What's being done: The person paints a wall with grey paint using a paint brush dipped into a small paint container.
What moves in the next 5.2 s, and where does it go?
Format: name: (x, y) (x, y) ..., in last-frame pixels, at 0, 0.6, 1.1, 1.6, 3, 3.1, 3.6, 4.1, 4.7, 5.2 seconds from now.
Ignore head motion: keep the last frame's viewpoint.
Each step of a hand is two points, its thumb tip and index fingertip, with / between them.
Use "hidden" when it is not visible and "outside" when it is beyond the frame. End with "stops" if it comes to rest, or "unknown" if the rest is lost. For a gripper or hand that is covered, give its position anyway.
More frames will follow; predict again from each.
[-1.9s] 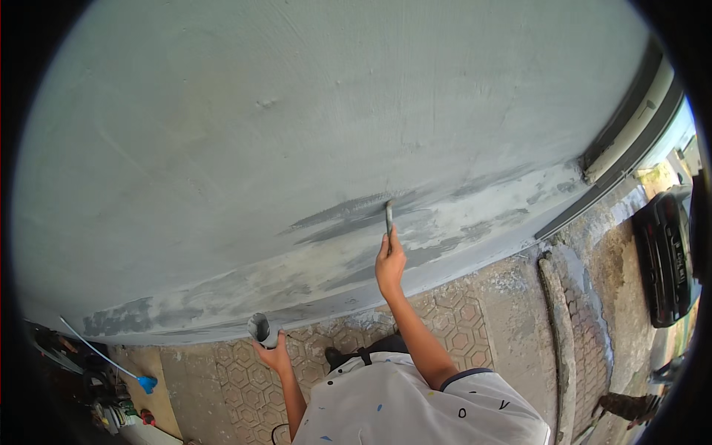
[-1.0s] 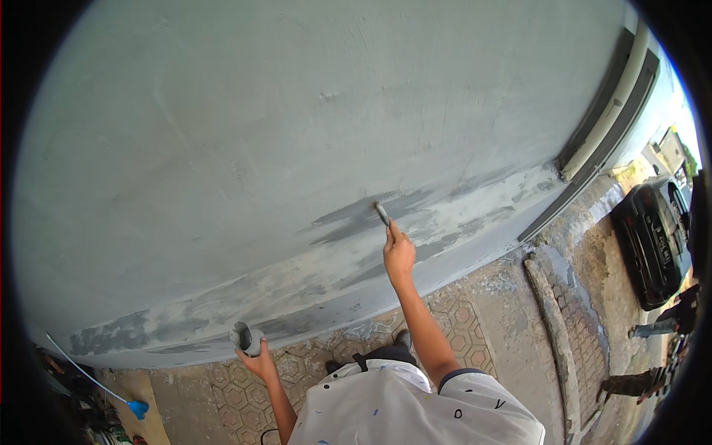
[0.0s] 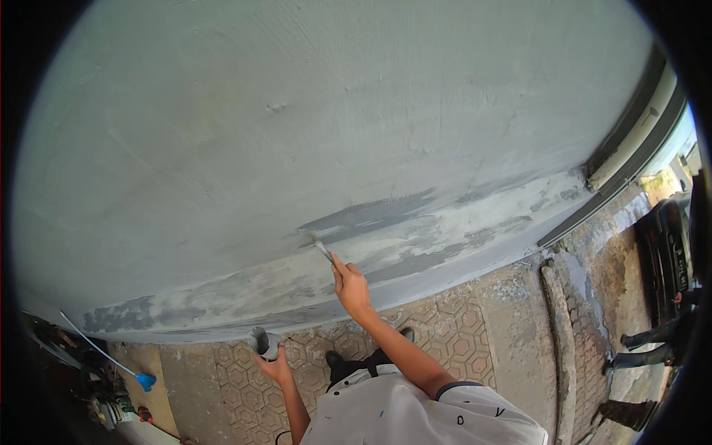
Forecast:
paint brush: (323, 249) (367, 236) (384, 231) (396, 235) (401, 250) (396, 254) (369, 298) (378, 317) (414, 323) (394, 330)
small cup of grey paint: (264, 344) (250, 345) (230, 342) (234, 344) (265, 358) (262, 357) (247, 351) (249, 358) (250, 361) hidden
left hand: (280, 343)/(256, 344) (263, 345)/(243, 345) (242, 344)/(223, 341) (246, 346)/(226, 345) (282, 356)/(258, 354) (278, 355)/(256, 352) (259, 352)/(241, 346) (259, 360)/(243, 353) (263, 363)/(241, 354) (280, 377)/(265, 367)
right hand: (342, 265)/(343, 249) (364, 257)/(370, 244) (371, 252)/(380, 239) (381, 255)/(388, 243) (401, 265)/(397, 273) (397, 270)/(394, 279) (372, 314)/(369, 321) (381, 334)/(376, 340) (413, 339)/(407, 345) (395, 343)/(393, 338)

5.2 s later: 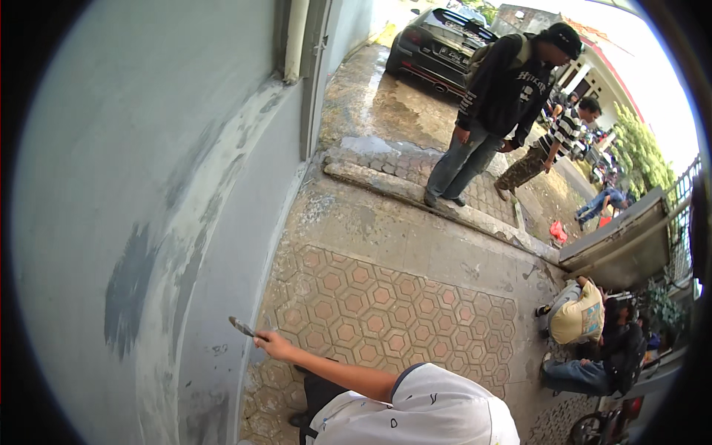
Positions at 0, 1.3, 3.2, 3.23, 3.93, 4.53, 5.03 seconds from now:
paint brush: (246, 329) (154, 307) outside outside outside outside outside
left hand: (251, 444)/outside outside outside outside outside outside unknown
right hand: (256, 337)/(255, 335) (163, 321)/(160, 305) outside outside outside outside outside

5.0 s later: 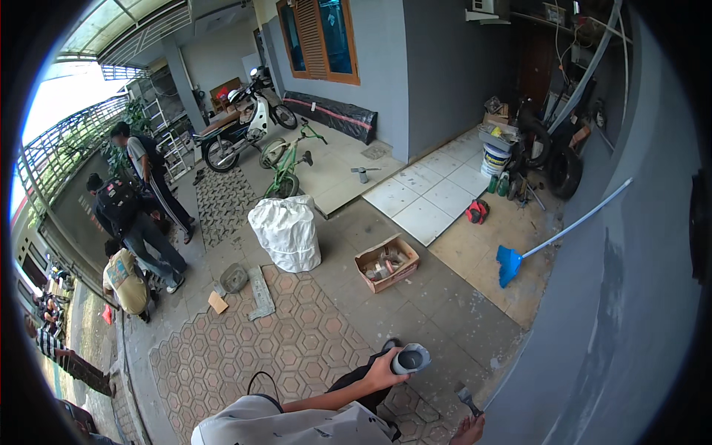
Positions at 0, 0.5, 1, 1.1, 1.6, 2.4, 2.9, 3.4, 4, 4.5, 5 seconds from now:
paint brush: (468, 402) (548, 337) (546, 253) (547, 244) (566, 236) (588, 226) (576, 202) (525, 181) (506, 208) (478, 240) (502, 293)
small cup of grey paint: (409, 359) (504, 311) (528, 265) (530, 253) (549, 244) (579, 225) (564, 202) (514, 186) (497, 225) (472, 263) (498, 321)
left hand: (411, 374)/(404, 351) (499, 320)/(505, 296) (525, 270)/(528, 250) (526, 260)/(530, 241) (545, 250)/(550, 231) (574, 230)/(581, 217) (561, 207)/(562, 194) (517, 194)/(507, 180) (502, 226)/(491, 227) (476, 257)/(468, 269) (497, 310)/(500, 328)
right hand: (483, 414)/(480, 414) (560, 361)/(558, 359) (549, 261)/(554, 257) (549, 250)/(554, 246) (565, 237)/(568, 234) (596, 232)/(595, 235) (587, 206)/(586, 209) (538, 179)/(537, 181) (513, 196)/(512, 196) (481, 220)/(480, 219) (485, 279)/(481, 281)

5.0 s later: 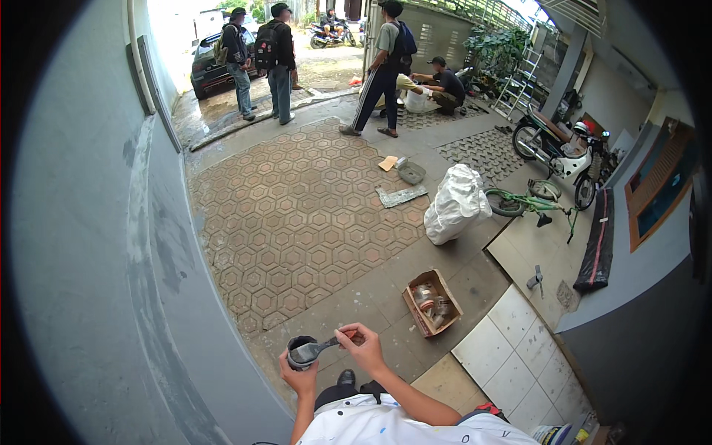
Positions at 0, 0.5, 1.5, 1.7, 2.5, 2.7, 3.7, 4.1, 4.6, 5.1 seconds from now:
paint brush: (318, 348) (341, 356) (340, 412) (337, 425) (324, 438) (319, 433) (311, 422) (302, 407) (305, 439) (343, 438)
small cup of grey paint: (301, 354) (313, 365) (312, 412) (311, 421) (306, 435) (301, 433) (302, 433) (287, 415) (292, 438) (314, 421)
left hand: (315, 360)/(292, 350) (327, 371)/(305, 365) (325, 413)/(305, 413) (325, 421)/(305, 423) (320, 437)/(299, 436) (316, 434)/(295, 435) (314, 431)/(296, 439) (304, 416)/(280, 421) (307, 438)/(284, 441) (334, 426)/(311, 427)
right hand: (340, 334)/(341, 331) (358, 348)/(358, 344) (354, 405)/(353, 399) (350, 421)/(349, 415) (341, 431)/(340, 425) (331, 426)/(331, 420) (312, 411)/(311, 412) (315, 397)/(308, 396) (323, 428)/(318, 424) (357, 430)/(353, 424)

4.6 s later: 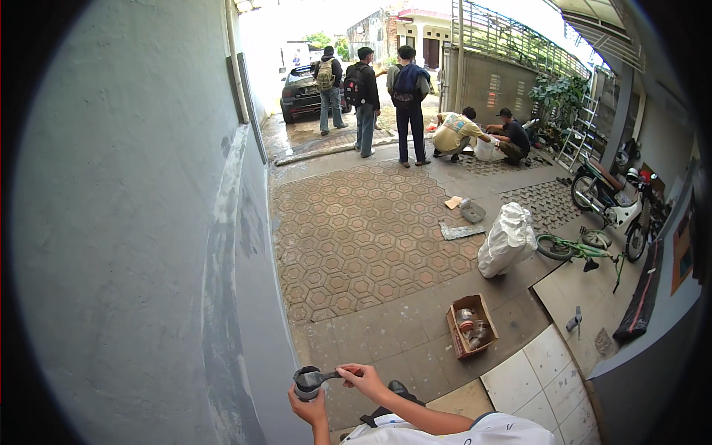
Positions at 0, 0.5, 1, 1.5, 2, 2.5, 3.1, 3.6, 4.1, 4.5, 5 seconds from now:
paint brush: (320, 378) (356, 382) (432, 378) (366, 374) (277, 402) (263, 422) (257, 416) (247, 426) (236, 426) (220, 388) (223, 388)
small cup of grey paint: (307, 384) (334, 375) (408, 362) (342, 366) (269, 413) (264, 442) outside outside outside outside outside
left hand: (320, 389)/(297, 384) (350, 386)/(329, 380) (415, 374)/(399, 358) (347, 377)/(332, 365) (280, 416)/(261, 417) (273, 438)/outside (269, 440)/outside outside outside outside outside
right hand: (341, 370)/(338, 369) (372, 375)/(370, 373) (446, 378)/(447, 376) (381, 374)/(380, 371) (289, 390)/(288, 389) (265, 407)/(266, 411) (268, 398)/(270, 402) (251, 412)/(254, 411) (239, 417)/(241, 414) (228, 392)/(226, 388) (227, 388)/(225, 385)

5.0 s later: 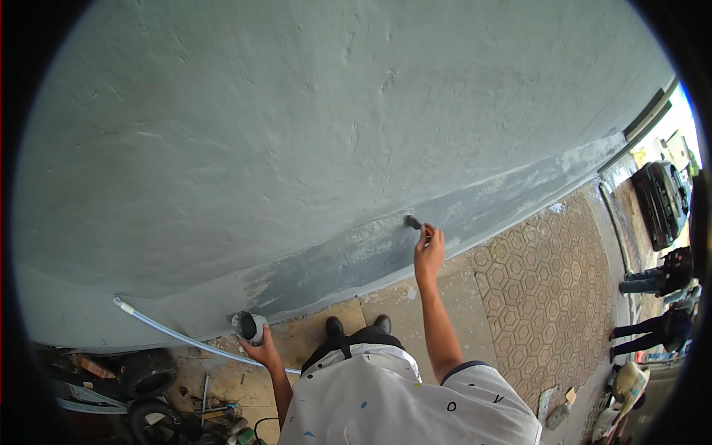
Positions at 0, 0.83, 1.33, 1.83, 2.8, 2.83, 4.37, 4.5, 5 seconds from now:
paint brush: (416, 225) (429, 237) (419, 228) (355, 259) (447, 241) (447, 243) outside outside (454, 423)
small cup of grey paint: (249, 327) (255, 334) (249, 331) (253, 330) (259, 338) (259, 337) (444, 293) (444, 299) (437, 294)
left hand: (263, 325)/(241, 327) (268, 333)/(246, 335) (263, 331)/(240, 331) (267, 330)/(244, 330) (274, 335)/(250, 336) (272, 336)/(249, 337) (440, 310)/(442, 279) (439, 315)/(444, 284) (435, 310)/(440, 284)
right hand: (418, 231)/(420, 227) (425, 249)/(426, 243) (428, 235)/(428, 232) (366, 261)/(370, 258) (449, 249)/(451, 248) (450, 251)/(452, 249) (410, 444)/(409, 443) (405, 438)/(405, 435) (447, 421)/(446, 417)

